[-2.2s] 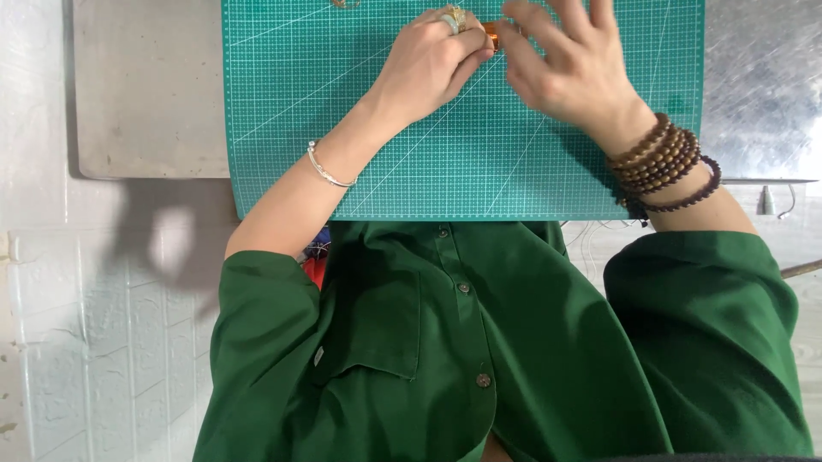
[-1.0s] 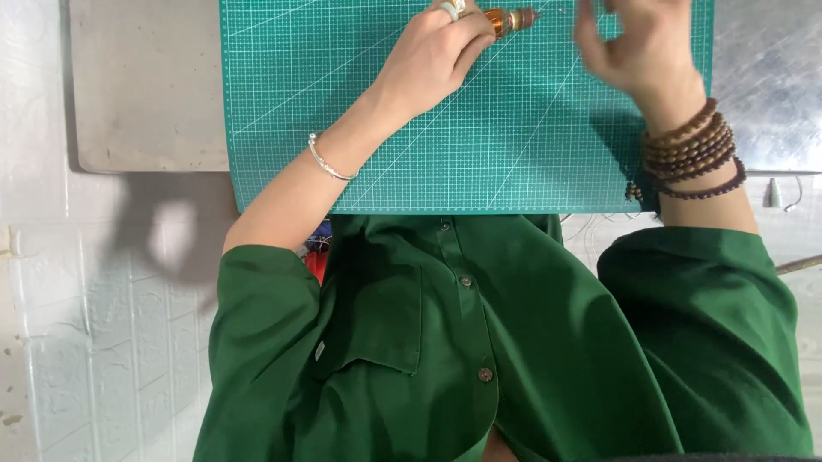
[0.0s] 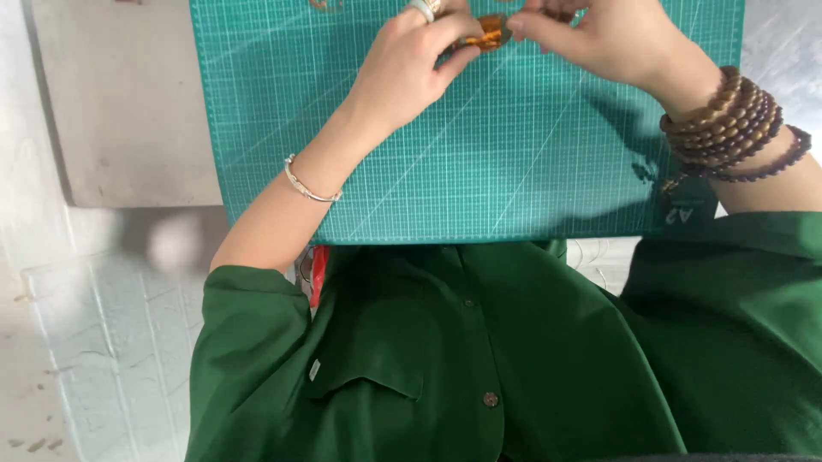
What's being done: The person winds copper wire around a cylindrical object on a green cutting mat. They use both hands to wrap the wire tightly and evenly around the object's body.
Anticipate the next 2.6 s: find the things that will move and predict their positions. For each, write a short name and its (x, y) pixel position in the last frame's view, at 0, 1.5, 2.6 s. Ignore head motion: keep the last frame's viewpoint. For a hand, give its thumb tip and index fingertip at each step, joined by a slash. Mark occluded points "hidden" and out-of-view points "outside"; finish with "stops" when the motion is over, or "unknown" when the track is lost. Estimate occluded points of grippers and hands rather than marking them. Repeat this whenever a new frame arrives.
copper-wound cylindrical motor armature: (489, 32) (480, 17) outside
left hand: (477, 47)/(479, 34) (480, 32)/(478, 7) (463, 15)/outside
right hand: (515, 26)/(524, 23) outside outside

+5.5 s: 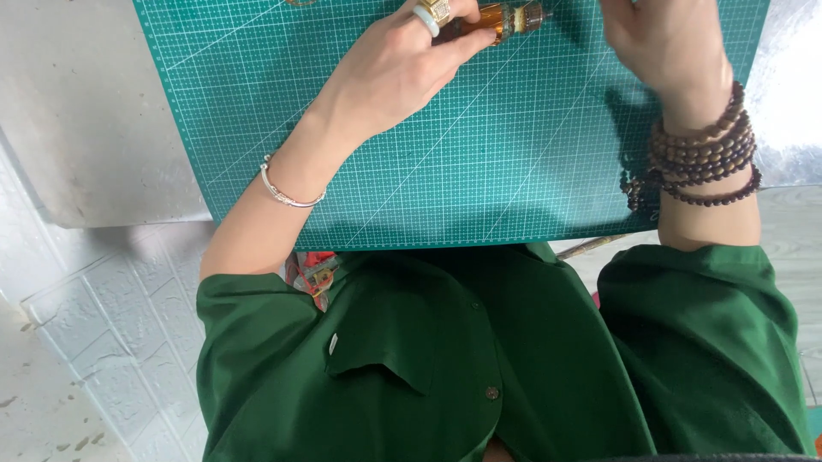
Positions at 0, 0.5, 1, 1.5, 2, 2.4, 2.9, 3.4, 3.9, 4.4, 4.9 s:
left hand: (454, 46)/(484, 30) (456, 45)/(488, 30) (474, 51)/(479, 27) (465, 55)/(485, 28) (473, 57)/(486, 35) stops

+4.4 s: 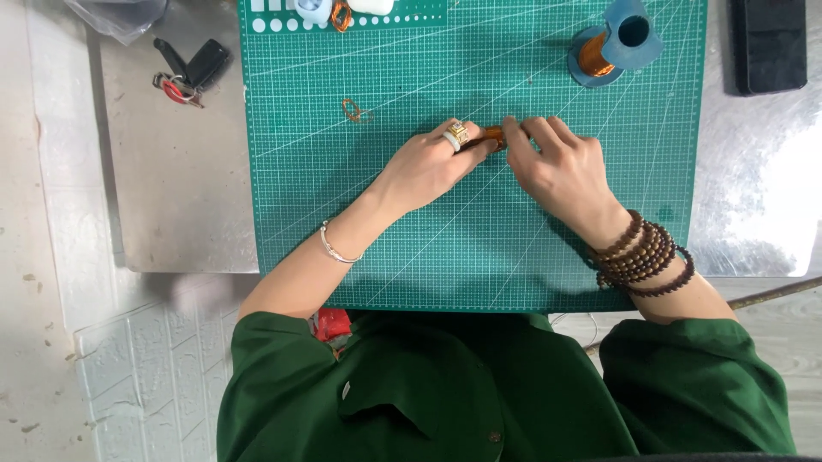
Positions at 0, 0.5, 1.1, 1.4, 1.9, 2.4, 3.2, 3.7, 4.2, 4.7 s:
right hand: (518, 134)/(507, 126) (523, 138)/(510, 130) (510, 143)/(519, 142) (507, 146)/(505, 146) (514, 149)/(510, 154) (546, 125)/(541, 133) (656, 92)/(628, 88) (507, 148)/(491, 135) (506, 144)/(501, 143) (506, 145)/(497, 142)

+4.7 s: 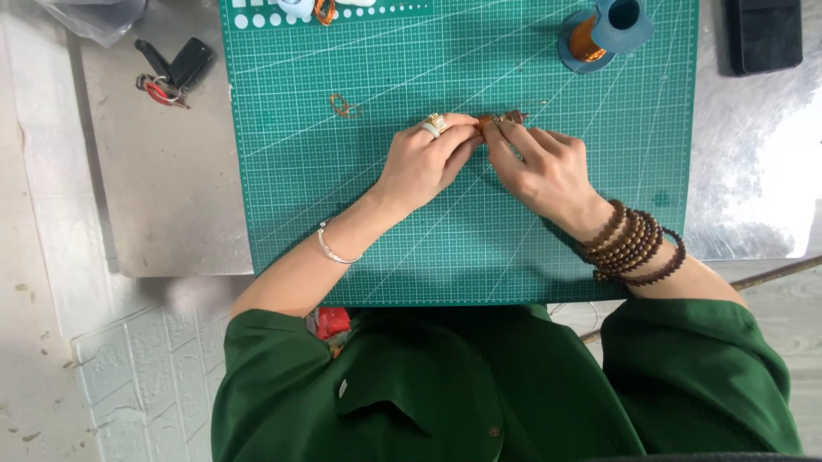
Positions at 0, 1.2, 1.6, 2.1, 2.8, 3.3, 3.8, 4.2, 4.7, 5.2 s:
right hand: (499, 134)/(490, 131) (501, 122)/(499, 124) (536, 93)/(530, 93) (601, 58)/(584, 79) (496, 142)/(486, 124) (502, 138)/(491, 138) (568, 88)/(548, 94) (574, 80)/(563, 83) (573, 90)/(566, 102) (597, 81)/(592, 95)

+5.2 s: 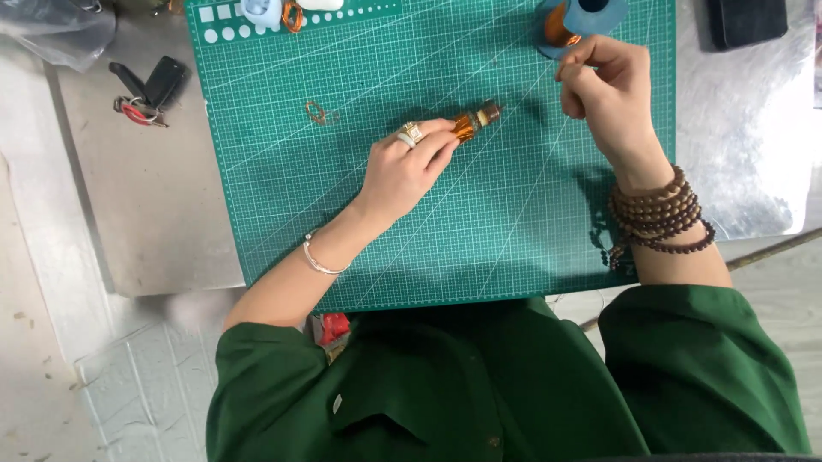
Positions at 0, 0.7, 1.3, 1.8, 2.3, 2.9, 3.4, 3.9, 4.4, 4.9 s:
right hand: (570, 66)/(566, 81) (499, 108)/(488, 108) (522, 87)/(509, 90) (528, 86)/(541, 107) (541, 83)/(530, 84) (503, 115)/(510, 123) (483, 129)/(491, 125) (495, 118)/(494, 113) (492, 121)/(497, 120) (491, 126)/(493, 124)

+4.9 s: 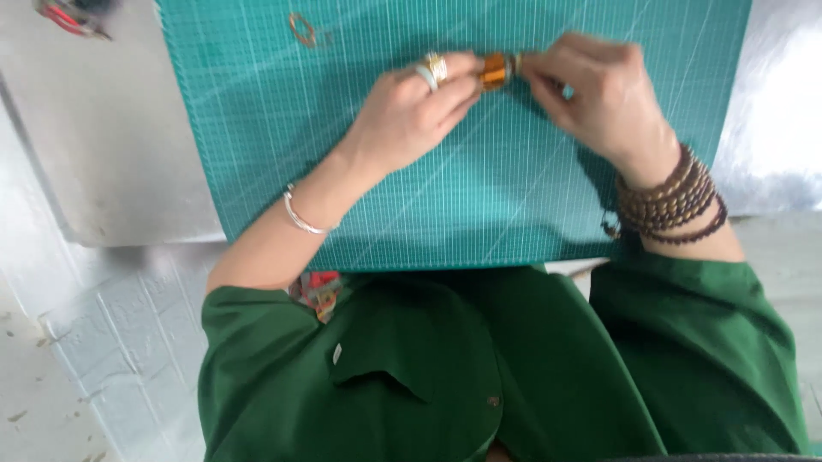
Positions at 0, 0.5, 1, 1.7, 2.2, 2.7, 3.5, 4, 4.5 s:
right hand: (524, 70)/(526, 67) (523, 71)/(518, 66) (530, 72)/(528, 68) (538, 89)/(515, 67) (530, 67)/(522, 62) (529, 59)/(528, 68) (527, 64)/(528, 74) stops

